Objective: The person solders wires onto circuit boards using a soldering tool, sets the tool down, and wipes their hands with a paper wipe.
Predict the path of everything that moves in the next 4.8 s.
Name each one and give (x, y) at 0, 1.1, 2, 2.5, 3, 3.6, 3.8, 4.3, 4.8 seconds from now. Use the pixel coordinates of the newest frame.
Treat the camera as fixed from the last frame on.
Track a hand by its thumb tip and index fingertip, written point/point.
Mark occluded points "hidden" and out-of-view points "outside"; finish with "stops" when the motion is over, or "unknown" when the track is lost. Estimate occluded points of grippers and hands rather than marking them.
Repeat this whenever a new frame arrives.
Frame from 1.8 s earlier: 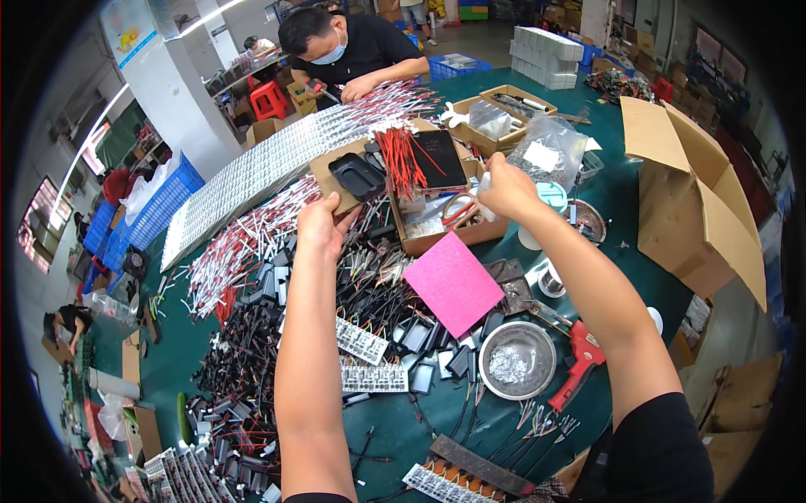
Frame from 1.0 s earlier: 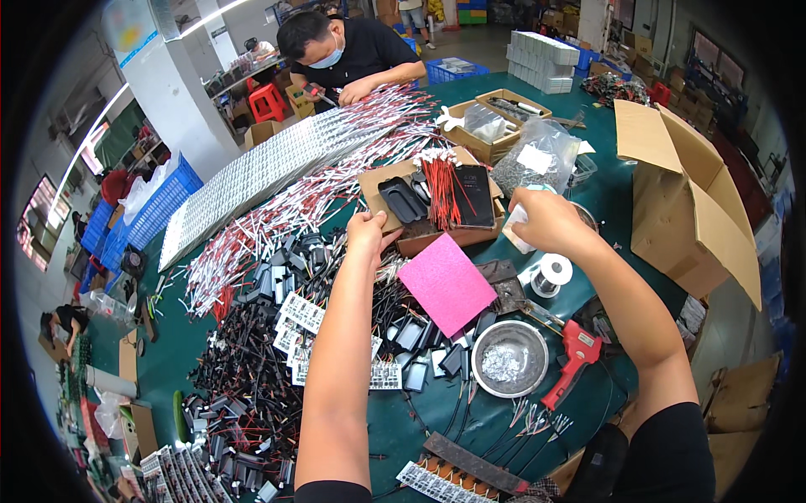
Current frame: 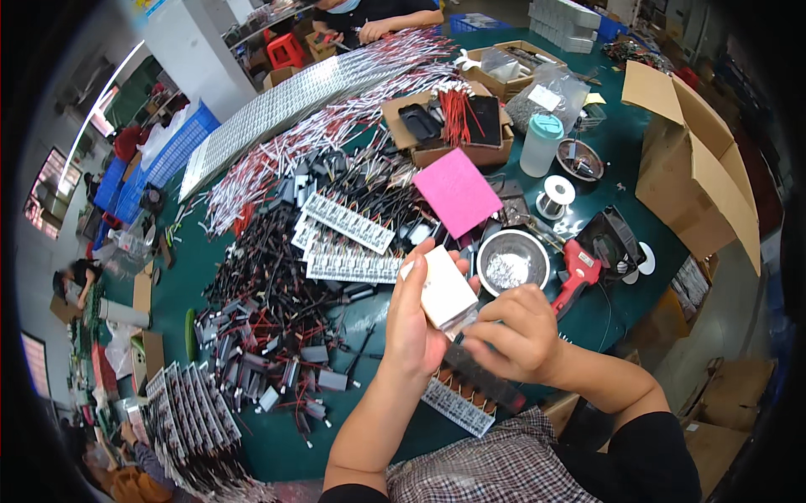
white tissue pack: (442, 289) (418, 314) (466, 243) (462, 111) stops
white paper wipe: hidden (498, 401) (507, 299) (487, 138) (512, 275) (529, 322) (556, 367) (540, 414) (524, 411)
left hand: (411, 258)/(430, 240) (423, 305)/(408, 273) (451, 286)/(430, 242) (443, 309)/(440, 279) (488, 281)/(492, 276) (490, 335)/(480, 325) (526, 388)/(512, 376) (523, 426)/(516, 424) (461, 412)/(462, 392)
right hand: (472, 341)/(473, 327) (512, 369)/(513, 362) (473, 252)/(480, 228) (481, 99)/(499, 106) (502, 201)/(498, 219) (560, 340)/(561, 304) (558, 376)/(569, 349) (557, 414)/(558, 408) (573, 396)/(568, 378)

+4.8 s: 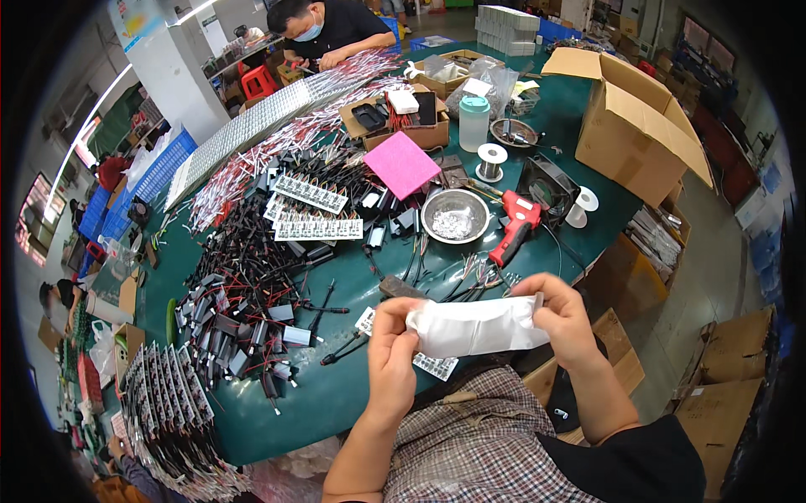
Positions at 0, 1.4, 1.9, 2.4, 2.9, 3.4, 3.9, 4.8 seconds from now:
white paper wipe: (479, 326) (434, 361) (379, 331) (365, 317) (385, 337) (439, 368) (412, 372) (360, 378)
left hand: (412, 329)/(409, 304) (416, 305)/(405, 319) (301, 272)/(314, 288) (287, 264)/(297, 281) (321, 271)/(319, 288) (439, 378)/(417, 371) (447, 443)/(420, 436) (379, 373)/(370, 386)
right hand: (532, 312)/(519, 290) (425, 370)/(431, 357) (414, 352)/(392, 335) (405, 330)/(383, 315) (426, 354)/(411, 348) (453, 366)/(439, 360) (457, 432)/(473, 417) (458, 110)/(456, 105)

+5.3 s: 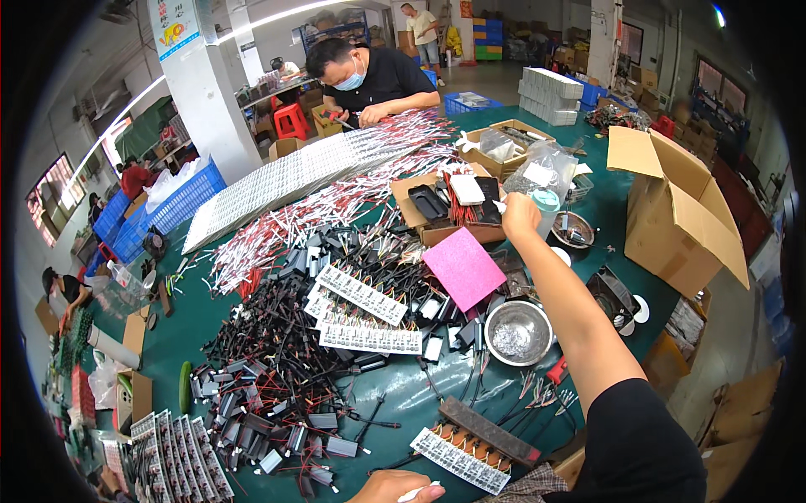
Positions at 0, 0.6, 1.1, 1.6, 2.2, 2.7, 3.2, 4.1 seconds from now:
white paper wipe: (417, 492) (413, 479) (432, 410) (464, 409) (473, 427) (480, 437) (469, 440) (485, 448)
left hand: (439, 491)/(422, 500) (433, 475)/(424, 495) (373, 401)/(409, 358) (443, 428)/(437, 419) (436, 433)/(430, 427) (477, 446)/(431, 412) (431, 442)/(430, 435) (491, 454)/(471, 412)
right hand: (510, 203)/(507, 204) (504, 225)/(505, 222) (449, 393)/(450, 354) (488, 410)/(475, 377) (496, 426)/(489, 413) (499, 432)/(493, 427) (502, 412)/(493, 385) (507, 445)/(497, 419)

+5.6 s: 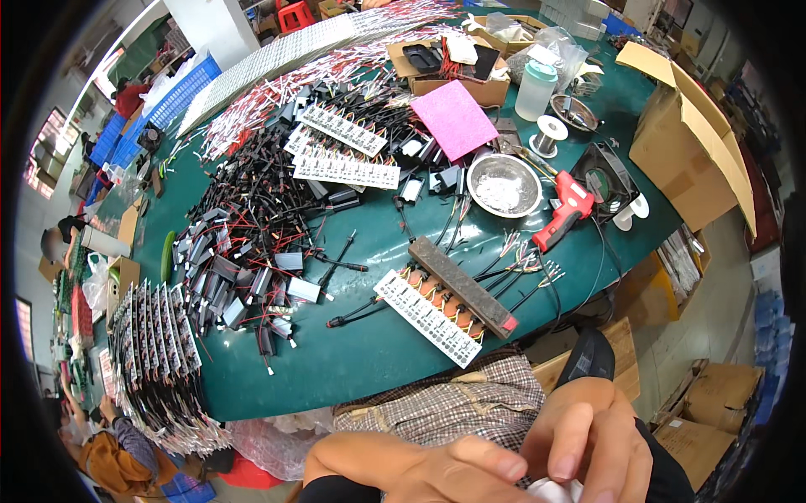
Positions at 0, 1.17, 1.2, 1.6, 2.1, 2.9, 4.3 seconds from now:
white paper wipe: (554, 492) (555, 502) (555, 502) outside outside (560, 393) (651, 491)
left hand: outside outside outside outside outside (545, 458)/(561, 409) (417, 391)/(426, 357)
right hand: outside outside outside outside outside (551, 453)/(585, 402) unknown

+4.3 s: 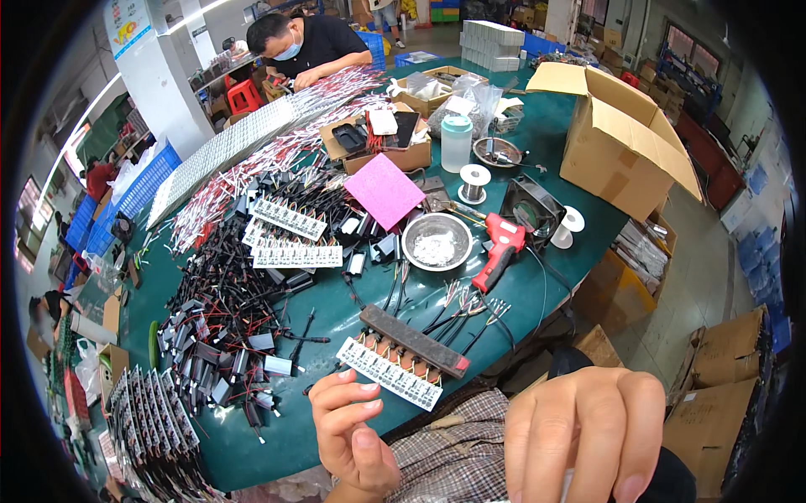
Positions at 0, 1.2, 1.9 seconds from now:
white paper wipe: (567, 485) hidden (639, 435)
left hand: (367, 431)/(371, 404) (370, 410)/(378, 382) (434, 399)/(449, 371)
right hand: outside (666, 457)/(673, 437) (680, 427)/(688, 431)

